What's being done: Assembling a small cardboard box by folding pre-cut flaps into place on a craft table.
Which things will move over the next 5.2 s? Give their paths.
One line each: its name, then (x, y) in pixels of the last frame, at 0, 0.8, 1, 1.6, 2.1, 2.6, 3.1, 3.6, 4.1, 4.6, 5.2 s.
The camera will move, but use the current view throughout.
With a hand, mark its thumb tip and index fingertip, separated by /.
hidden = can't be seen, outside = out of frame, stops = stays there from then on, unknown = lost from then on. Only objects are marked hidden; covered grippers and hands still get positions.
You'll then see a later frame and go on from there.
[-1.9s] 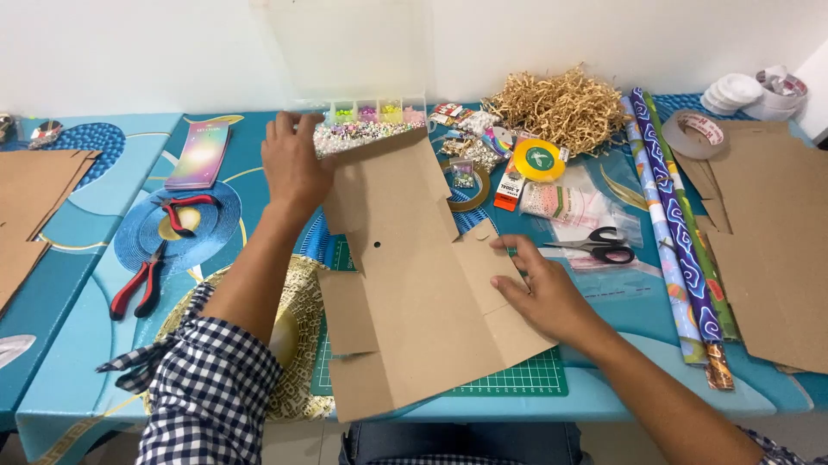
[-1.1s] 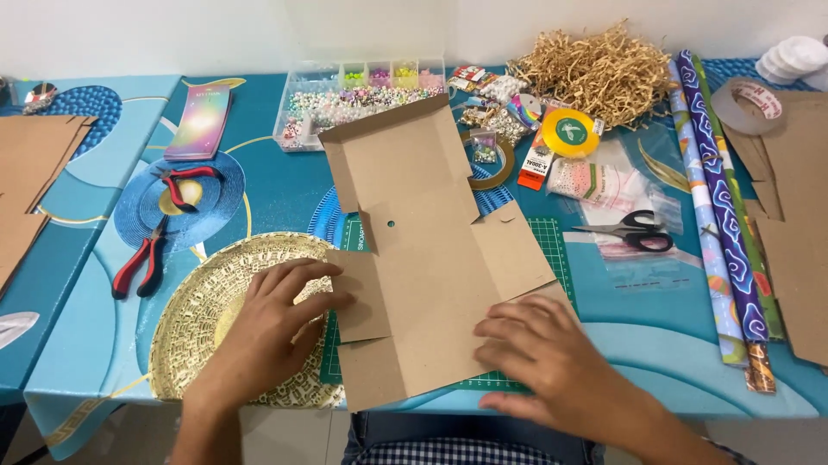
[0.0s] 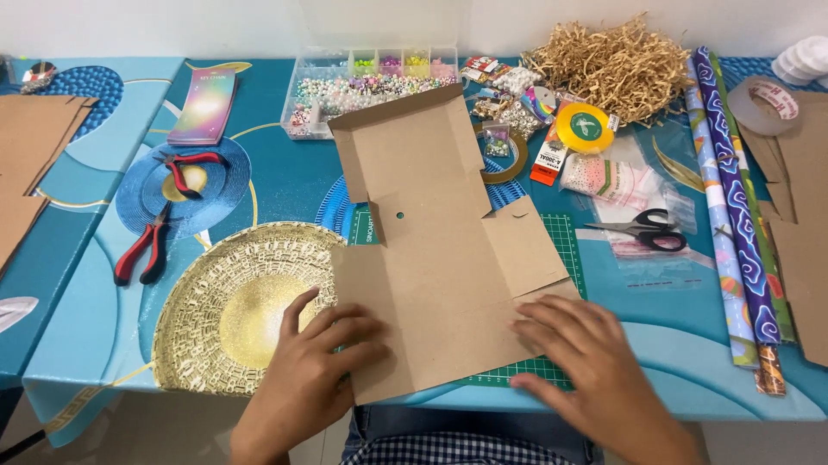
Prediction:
brown pre-cut cardboard box blank: (436, 248) (433, 247) (432, 246) (440, 228) (438, 223) (435, 224) (431, 225) (447, 246) (459, 247) (466, 240) (462, 233)
left hand: (344, 369)/(385, 352) (395, 404)/(381, 355) (388, 386)/(383, 352) (363, 314)/(335, 265) (390, 353)/(440, 308) (330, 373)/(370, 326) (352, 341)/(335, 287) (345, 331)/(362, 296) (407, 292)/(406, 283) (439, 267)/(451, 234) (439, 331)/(442, 332)
right hand: (512, 383)/(508, 325) (510, 336)/(500, 276) (505, 356)/(501, 275) (522, 287)/(549, 237) (495, 312)/(443, 299) (570, 313)/(502, 284) (423, 333)/(414, 301) (495, 344)/(479, 357) (495, 358)/(483, 348) (495, 350)/(495, 347) (488, 352)/(489, 357)

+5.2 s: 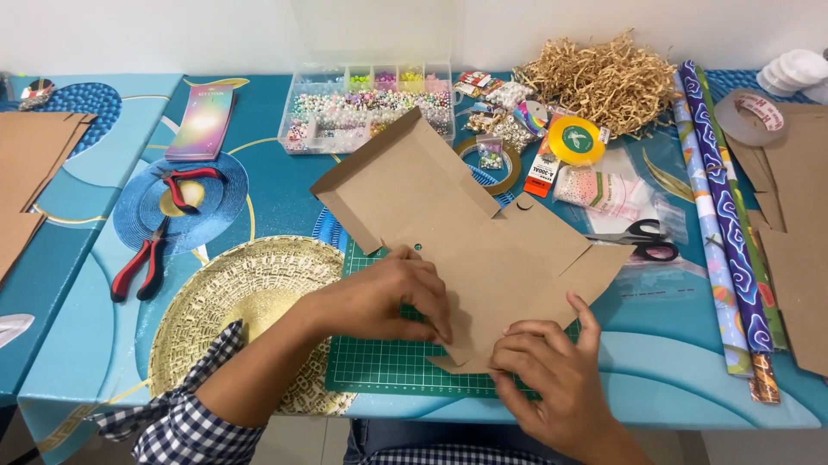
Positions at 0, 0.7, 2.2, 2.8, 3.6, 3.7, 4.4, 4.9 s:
brown pre-cut cardboard box blank: (463, 248) (464, 241) (461, 226) (471, 234) (473, 230) stops
left hand: (441, 346)/(445, 346) (423, 351)/(432, 347) (419, 277)/(428, 270) (419, 280)/(427, 277) (398, 260)/(410, 243) (399, 261)/(411, 245) (404, 253)/(409, 247) (429, 254)/(436, 247)
right hand: (491, 366)/(492, 371) (515, 343)/(527, 347) (497, 317)/(502, 308) (529, 312)/(525, 301) (539, 311)/(528, 292) (538, 311)/(529, 293) (538, 323)/(529, 315) (526, 314)/(518, 299)

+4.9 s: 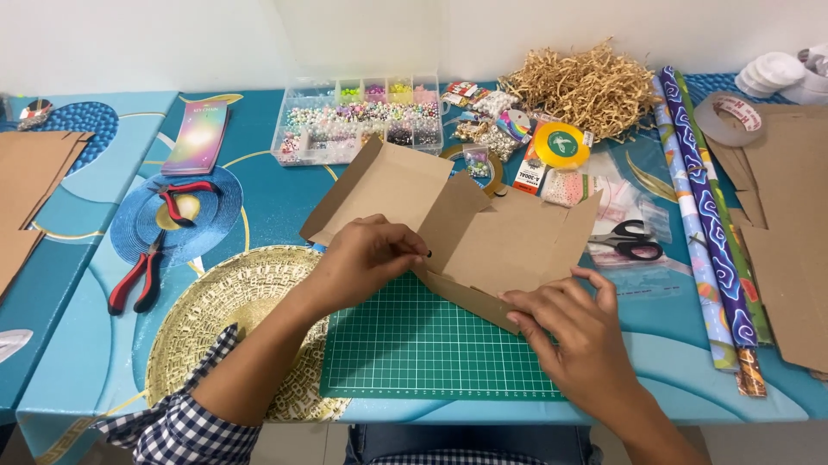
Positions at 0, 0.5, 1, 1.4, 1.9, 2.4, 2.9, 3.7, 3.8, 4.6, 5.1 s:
brown pre-cut cardboard box blank: (462, 232) (461, 232) (467, 242) (462, 247) (455, 247) (437, 255) (436, 262) (436, 260) (436, 260) (432, 260) (425, 258)
left hand: (418, 260)/(425, 253) (453, 314)/(456, 281) (440, 306)/(449, 300) (488, 311)/(498, 285) (481, 299)/(495, 288) (482, 312)/(505, 326) (490, 332)/(503, 337) (486, 340)/(496, 345) (489, 340)/(494, 347) (493, 360)/(489, 354) (489, 334)/(494, 346)
right hand: (513, 316)/(505, 302) (514, 319)/(517, 309) (536, 320)/(539, 316) (525, 310)/(527, 307) (480, 376)/(493, 353) (506, 356)/(508, 362) (511, 366)/(519, 375) (512, 370)/(509, 378) (510, 371)/(507, 379) (491, 381)/(496, 387) (488, 374)/(494, 375)

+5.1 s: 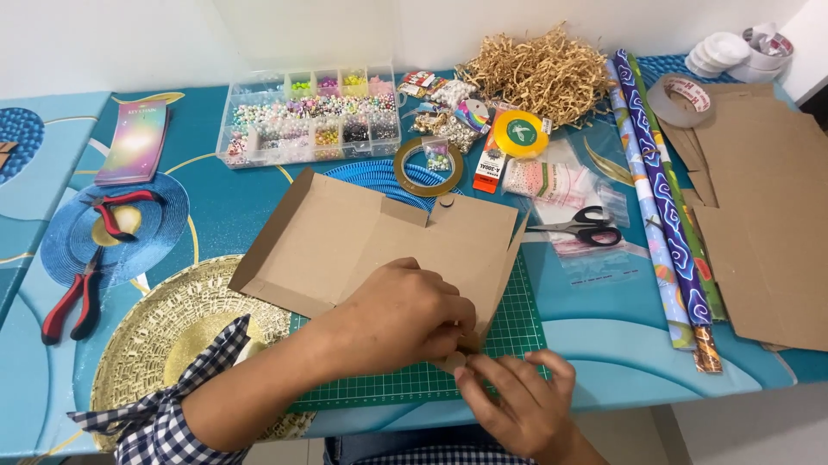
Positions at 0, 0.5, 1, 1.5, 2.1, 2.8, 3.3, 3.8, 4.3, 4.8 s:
brown pre-cut cardboard box blank: (386, 258) (383, 255) (383, 255) (379, 255) (366, 263) (365, 262) (364, 267) (368, 281) (363, 275) (367, 292)
left hand: (455, 332)/(461, 343) (442, 346)/(436, 344) (435, 337)/(444, 346) (424, 335)/(432, 356) (432, 344)/(433, 363) (453, 277)/(464, 283) (451, 301)/(452, 306) (446, 319)/(453, 324) (416, 322)/(418, 339) (350, 416)/(309, 349)
right hand: (457, 373)/(462, 374) (453, 364)/(454, 371) (450, 376)/(446, 382) (451, 387)/(443, 387) (448, 376)/(450, 364) (477, 294)/(480, 281) (468, 309)/(468, 309) (472, 333)/(478, 337) (439, 384)/(446, 315) (364, 435)/(388, 416)

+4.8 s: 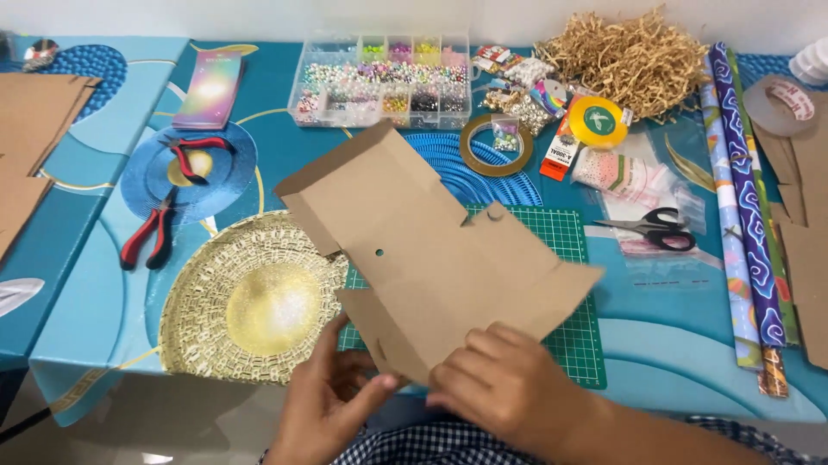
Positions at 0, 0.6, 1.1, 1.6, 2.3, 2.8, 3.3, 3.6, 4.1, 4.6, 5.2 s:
brown pre-cut cardboard box blank: (427, 261) (425, 295) (485, 175) (483, 249) (485, 246) (467, 265) (474, 271) (486, 268) (499, 272) (508, 281) (506, 282)
left hand: (396, 377)/(360, 309) (329, 393)/(328, 334) (323, 238)/(339, 155) (374, 203)/(401, 190) (397, 190)/(408, 183) (406, 189)/(420, 177) (344, 236)/(335, 199) (371, 214)/(380, 213) (377, 228)/(389, 220) (391, 232)/(400, 239) (387, 219)/(394, 217)
right hand: (418, 396)/(441, 382) (433, 207)/(436, 199) (618, 43)/(633, 32) (554, 255)/(559, 239) (482, 178)/(474, 175) (449, 204)/(444, 157) (435, 200)/(448, 188) (426, 185)/(419, 173) (411, 196)/(414, 203) (417, 204)/(421, 221) (403, 203)/(411, 213)

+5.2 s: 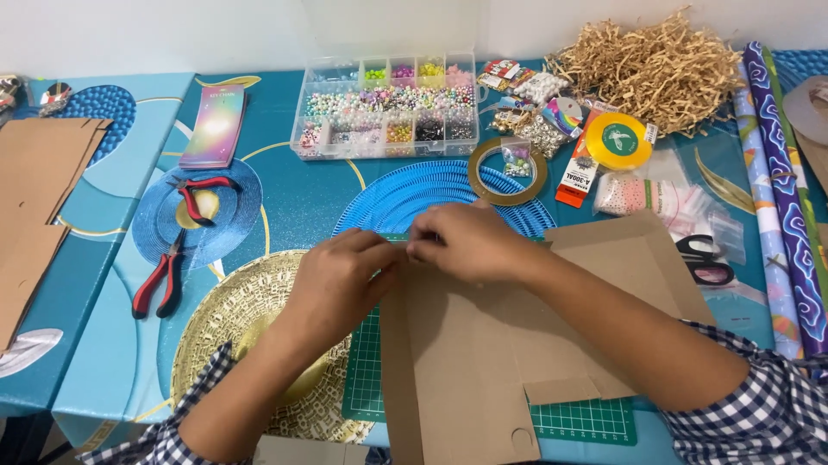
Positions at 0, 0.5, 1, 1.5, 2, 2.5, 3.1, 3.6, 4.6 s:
brown pre-cut cardboard box blank: (520, 329) (516, 324) (514, 313) stops
left hand: (391, 264)/(399, 262) (393, 254)/(396, 256) (401, 231)/(409, 234) (390, 238)/(391, 244) (387, 236)/(401, 237) (386, 228)/(402, 232) (399, 229)/(406, 225) (393, 224)/(402, 217) (394, 224)/(401, 218)
right hand: (407, 246)/(417, 253) (404, 237)/(411, 252) (410, 213)/(415, 224) (407, 226)/(412, 236) (413, 212)/(413, 229) (415, 211)/(416, 230) (415, 211)/(421, 224) (427, 244)/(428, 218) (410, 219)/(417, 219)

